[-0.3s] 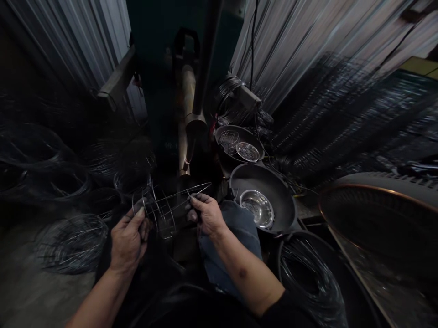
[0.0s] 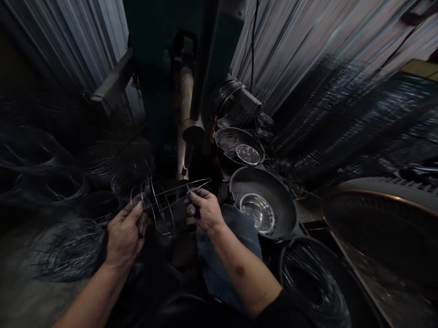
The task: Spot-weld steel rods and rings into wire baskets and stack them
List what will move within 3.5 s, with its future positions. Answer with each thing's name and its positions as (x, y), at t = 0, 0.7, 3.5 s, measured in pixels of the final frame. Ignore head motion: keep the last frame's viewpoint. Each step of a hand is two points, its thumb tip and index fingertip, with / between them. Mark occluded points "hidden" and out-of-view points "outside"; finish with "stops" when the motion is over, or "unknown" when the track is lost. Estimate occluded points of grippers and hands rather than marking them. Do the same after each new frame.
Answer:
wire basket frame: (163, 203) (160, 190) hidden
small steel ring: (188, 201) (188, 185) hidden
left hand: (145, 202)/(146, 197) (146, 182)/(148, 179) unknown
right hand: (190, 193)/(190, 194) (187, 173)/(190, 178) (263, 215)/(266, 214)

